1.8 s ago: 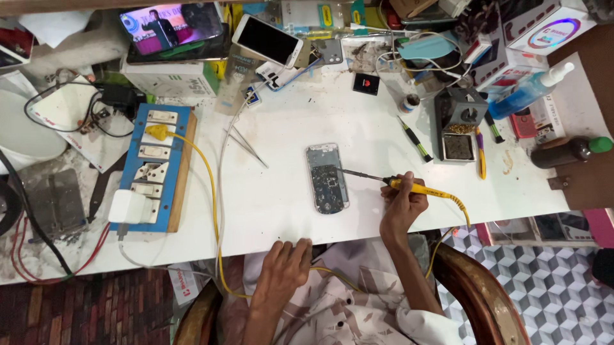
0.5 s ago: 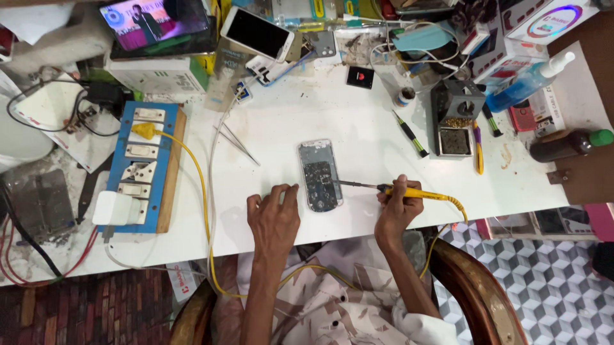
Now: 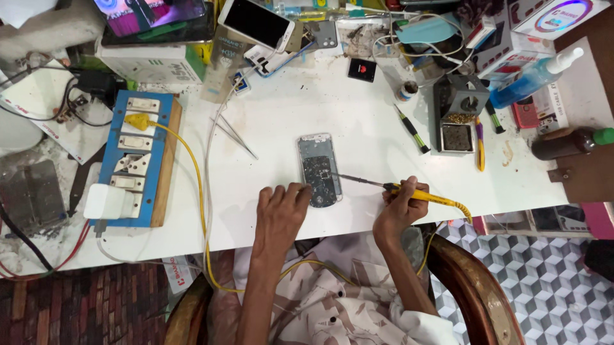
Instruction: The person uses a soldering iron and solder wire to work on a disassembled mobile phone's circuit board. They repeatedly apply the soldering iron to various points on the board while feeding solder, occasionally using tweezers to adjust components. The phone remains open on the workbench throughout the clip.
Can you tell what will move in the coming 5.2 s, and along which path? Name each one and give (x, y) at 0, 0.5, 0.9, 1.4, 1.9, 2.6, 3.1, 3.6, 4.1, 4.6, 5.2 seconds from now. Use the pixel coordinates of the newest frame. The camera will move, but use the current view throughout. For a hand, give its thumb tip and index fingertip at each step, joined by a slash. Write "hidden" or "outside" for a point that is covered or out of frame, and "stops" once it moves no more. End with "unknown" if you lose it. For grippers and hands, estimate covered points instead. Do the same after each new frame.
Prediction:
left hand: (300, 201)/(306, 189) (305, 192)/(312, 185) (305, 192)/(312, 187) (315, 199)/(313, 201) (314, 209)/(319, 194) (302, 201)/(315, 192) (305, 207)/(318, 198) (304, 206)/(314, 197) (299, 209)/(310, 198) (306, 207)/(314, 197) (300, 205)/(309, 196)

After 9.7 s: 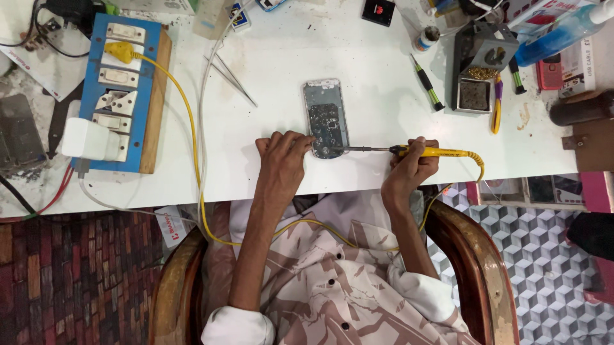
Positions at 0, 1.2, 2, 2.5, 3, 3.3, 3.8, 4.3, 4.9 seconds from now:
yellow soldering iron: (405, 150) (406, 153) (409, 158) (411, 157) (438, 162) (428, 163) (414, 155) (408, 160) (409, 159)
left hand: (308, 150)/(314, 138) (309, 148)/(309, 137) (323, 144)/(321, 132) (322, 145)/(319, 133) (319, 142)/(315, 133) stops
right hand: (422, 138)/(411, 149) (422, 140)/(412, 150) (427, 147)/(417, 155) (428, 146)/(416, 156) (466, 155)/(440, 157) (442, 152)/(433, 157) (431, 143)/(419, 155) (424, 150)/(413, 159) (427, 149)/(414, 158)

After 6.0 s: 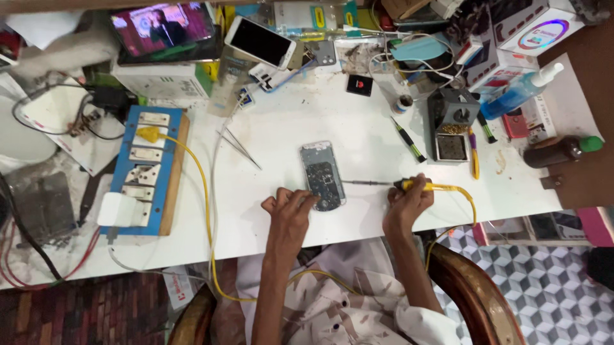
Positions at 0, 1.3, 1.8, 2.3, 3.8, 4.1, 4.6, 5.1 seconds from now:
yellow soldering iron: (410, 184) (398, 193) (399, 196) (395, 197) (392, 193) (392, 193) (392, 197) (391, 203)
right hand: (424, 175)/(413, 184) (408, 179)/(401, 194) (409, 184)/(402, 197) (404, 181)/(400, 196) (400, 179)/(396, 192) (400, 179)/(395, 192) (400, 182)/(396, 196) (389, 194)/(391, 199)

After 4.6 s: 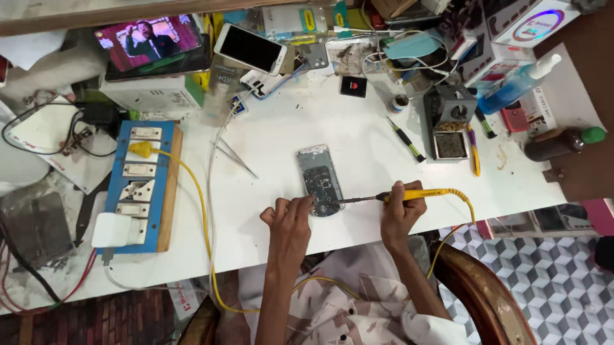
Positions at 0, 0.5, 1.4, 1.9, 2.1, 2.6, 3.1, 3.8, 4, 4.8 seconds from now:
yellow soldering iron: (392, 196) (392, 203) (395, 218) (393, 220) (388, 213) (368, 241) (375, 248) (420, 200) (420, 198) (385, 229)
left hand: (308, 212)/(312, 197) (307, 209)/(311, 198) (307, 203)/(303, 205) (308, 187)/(296, 173) (312, 184)/(300, 163) (312, 186)/(304, 165) (310, 184)/(302, 165) (292, 185)/(295, 178) (293, 187)/(295, 184) (299, 197)/(299, 197)
right hand: (400, 181)/(396, 195) (389, 195)/(391, 199) (398, 207)/(394, 217) (395, 207)/(392, 217) (391, 199)/(388, 210) (350, 226)/(359, 236) (369, 240)/(371, 242) (432, 189)/(421, 201) (432, 187)/(421, 199) (384, 226)/(390, 220)

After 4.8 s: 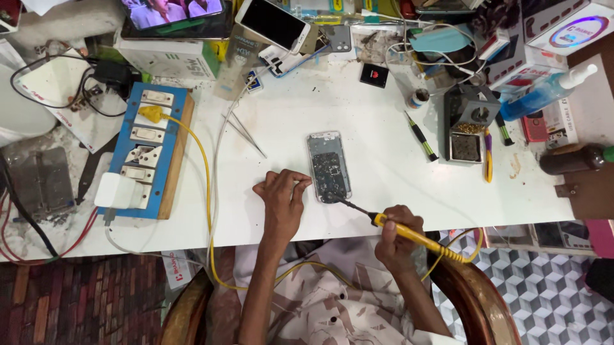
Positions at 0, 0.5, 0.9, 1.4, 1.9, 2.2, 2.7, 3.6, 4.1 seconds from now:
yellow soldering iron: (389, 223) (406, 220) (413, 194) (406, 195) (402, 191) stops
left hand: (306, 182)/(306, 182) (308, 182)/(310, 182) (314, 188)/(315, 174) (310, 188)/(317, 183) (303, 204)/(316, 191) (299, 205)/(313, 193) (307, 201)/(316, 192) (308, 205)/(320, 192) (313, 204)/(321, 195)
right hand: (388, 221)/(395, 215) (414, 220)/(420, 217) (426, 188)/(422, 192) (420, 186)/(414, 191) (417, 182)/(408, 190) stops

